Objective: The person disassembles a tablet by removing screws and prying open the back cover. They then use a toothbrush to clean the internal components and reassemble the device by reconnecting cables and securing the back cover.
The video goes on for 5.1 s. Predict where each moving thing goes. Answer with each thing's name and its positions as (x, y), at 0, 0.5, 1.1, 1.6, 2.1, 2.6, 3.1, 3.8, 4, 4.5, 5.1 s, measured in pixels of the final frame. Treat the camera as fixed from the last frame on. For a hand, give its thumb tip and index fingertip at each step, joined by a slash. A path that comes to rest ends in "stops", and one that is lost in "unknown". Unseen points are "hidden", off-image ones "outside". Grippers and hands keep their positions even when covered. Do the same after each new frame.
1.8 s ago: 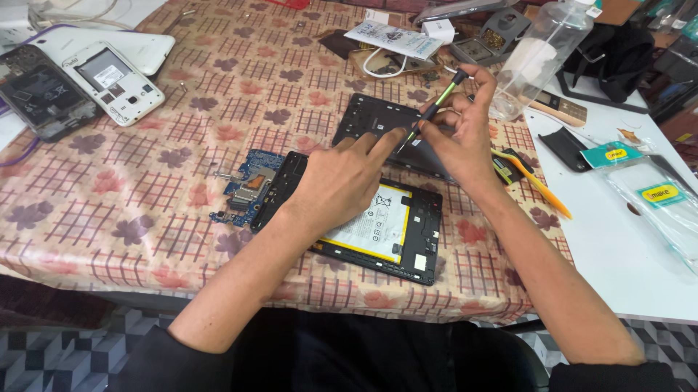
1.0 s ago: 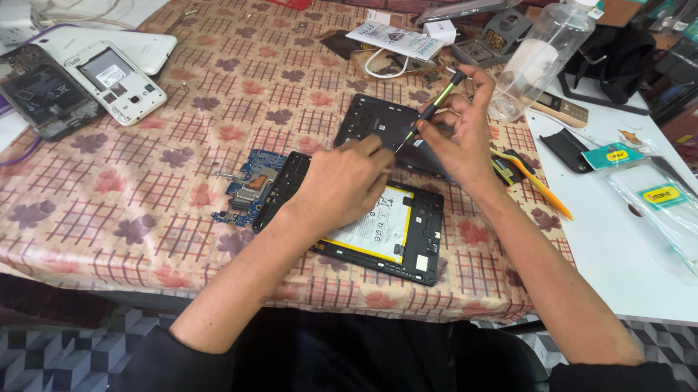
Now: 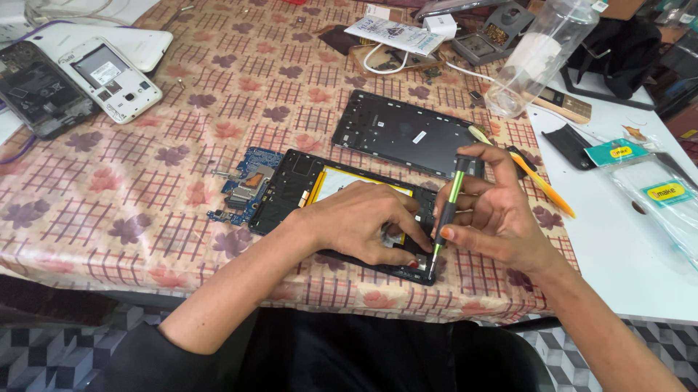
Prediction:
green and black screwdriver: (448, 212) (445, 215) (447, 214) (447, 215) (456, 236) (456, 240) (451, 257) (449, 245) (451, 242) (463, 228) (458, 236)
right hand: (446, 230)/(462, 155) (444, 233)/(459, 156) (446, 231)/(462, 156) (445, 231)/(462, 156) (444, 264)/(484, 207) (446, 258)/(480, 217) (453, 276)/(468, 239) (437, 265)/(469, 226) (452, 252)/(480, 218) (453, 251)/(485, 203) (458, 261)/(476, 211)

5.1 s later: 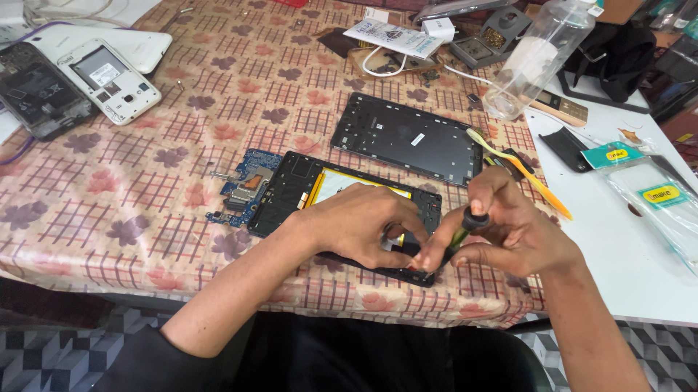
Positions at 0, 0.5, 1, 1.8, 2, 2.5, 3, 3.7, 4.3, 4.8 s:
green and black screwdriver: (459, 237) (462, 231) (498, 182) (477, 164) (468, 165) (465, 170) (471, 182) (471, 172) (464, 194) (509, 195)
opened tablet with white battery: (345, 218) (348, 218) (343, 223) (291, 249) (302, 248) (342, 231) stops
blue circuit board: (248, 186) (248, 186) (248, 186) (248, 186) (248, 186) (248, 186) (268, 133) (448, 191) (436, 216) (458, 182)
left hand: (406, 272)/(423, 249) (414, 275)/(427, 256) (425, 337)/(388, 295) (185, 287)/(183, 294) (217, 293)/(201, 244) (301, 241)/(268, 186) (264, 155)/(249, 113) (453, 242)/(486, 211) (410, 203)/(412, 184) (386, 211)/(395, 188)
right hand: (459, 262)/(478, 212) (446, 259)/(488, 193) (505, 157)/(524, 126) (473, 166)/(482, 137) (465, 172)/(470, 141) (460, 178)/(463, 147) (456, 184)/(463, 152) (466, 168)/(450, 151) (437, 203)/(426, 180) (466, 208)/(467, 194)

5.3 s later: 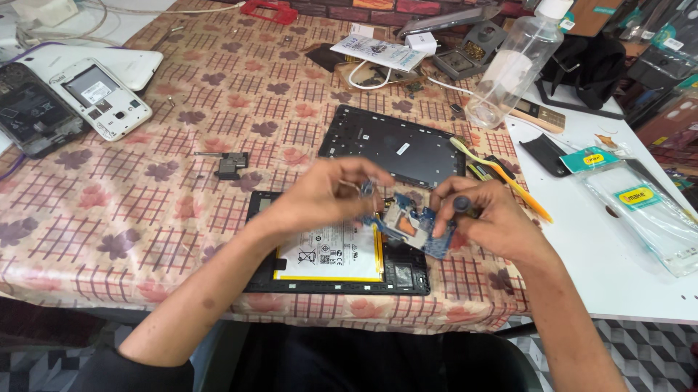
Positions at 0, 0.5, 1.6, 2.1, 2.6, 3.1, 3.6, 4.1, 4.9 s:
green and black screwdriver: (464, 207) (484, 185) (478, 202) stops
blue circuit board: (409, 225) (413, 248) (408, 239) stops
yellow and orange toothbrush: (505, 179) (505, 179) (510, 165) (479, 240) (478, 228) (468, 238) (448, 236) (440, 236) (462, 247)
left hand: (367, 200)/(389, 179) (382, 249)/(391, 213) (389, 261)/(390, 220) (386, 262)/(398, 224) (386, 263)/(391, 236) (385, 262)/(391, 235) (382, 261)/(386, 220) (383, 263)/(395, 207) (379, 254)/(388, 224)
right hand: (466, 228)/(438, 229) (488, 207)/(476, 162) (525, 180)/(522, 165) (511, 251)/(497, 234) (504, 239)/(497, 225) (494, 248)/(483, 232) (473, 246)/(464, 228) (468, 245)/(456, 229) (487, 252)/(474, 237)

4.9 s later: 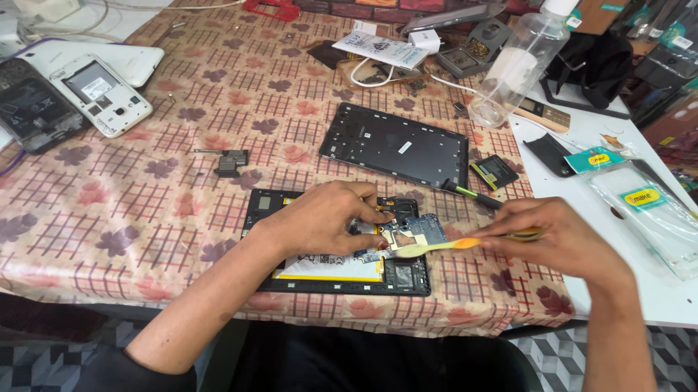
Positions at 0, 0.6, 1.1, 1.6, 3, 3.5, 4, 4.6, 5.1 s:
yellow and orange toothbrush: (465, 243) (425, 232) (424, 234) (431, 217) (425, 235) (426, 238) (443, 244) (456, 244) (469, 231)
left hand: (380, 250)/(390, 220) (354, 268)/(391, 224) (366, 278)/(388, 220) (365, 265)/(392, 196) (360, 265)/(388, 172) (354, 227)/(372, 222) (360, 236)/(371, 223) stops
right hand: (490, 249)/(476, 233) (449, 236)/(436, 224) (448, 240)/(435, 228) (454, 228)/(445, 208) (449, 240)/(436, 228) (452, 246)/(441, 232) (465, 250)/(452, 234) (482, 252)/(468, 236) (495, 239)/(482, 227)

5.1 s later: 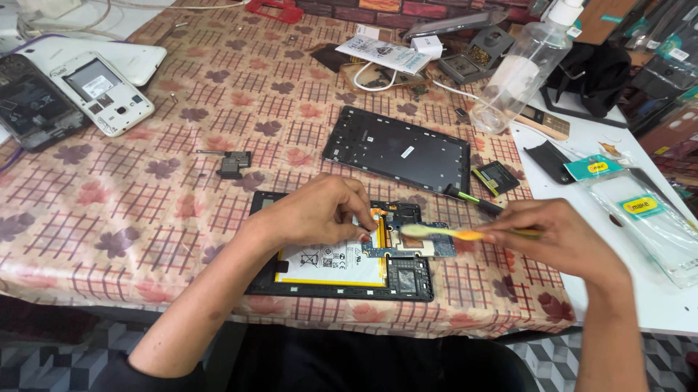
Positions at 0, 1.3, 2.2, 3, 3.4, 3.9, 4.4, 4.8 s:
blue circuit board: (414, 241) (409, 235) (407, 232) (416, 266) stops
yellow and orange toothbrush: (469, 235) (474, 234) (505, 222) (501, 223) (436, 249) (435, 271) (442, 265) (448, 258)
left hand: (364, 241)/(373, 228) (365, 259)/(381, 246) (362, 253)/(375, 220) (359, 287)/(386, 242) (363, 281)/(384, 233) (369, 278)/(375, 247) (381, 270)/(378, 246) (369, 277)/(374, 235)
right hand: (495, 243)/(483, 231) (504, 245)/(488, 229) (533, 234)/(523, 218) (523, 235)/(514, 218) (463, 258)/(453, 242) (463, 284)/(445, 260) (464, 276)/(457, 258) (475, 270)/(463, 252)

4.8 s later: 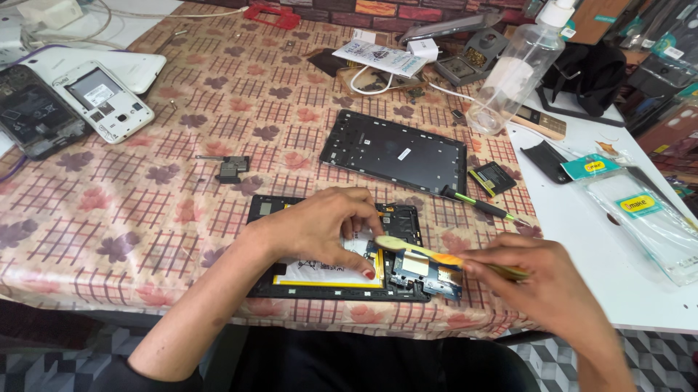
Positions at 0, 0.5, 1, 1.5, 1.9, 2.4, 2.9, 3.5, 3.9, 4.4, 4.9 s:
yellow and orange toothbrush: (447, 259) (423, 255) (462, 282) (464, 287) (497, 300) (490, 298) (519, 287) (485, 274) (459, 260) (504, 228) (490, 222)
right hand: (474, 271)/(462, 254) (447, 268)/(440, 253) (492, 291)/(482, 271) (497, 303)/(480, 277) (528, 315)/(512, 294) (518, 314)/(507, 293) (552, 305)/(536, 284) (513, 284)/(503, 271) (487, 273)/(475, 254) (522, 248)/(521, 225) (433, 312)/(421, 269)

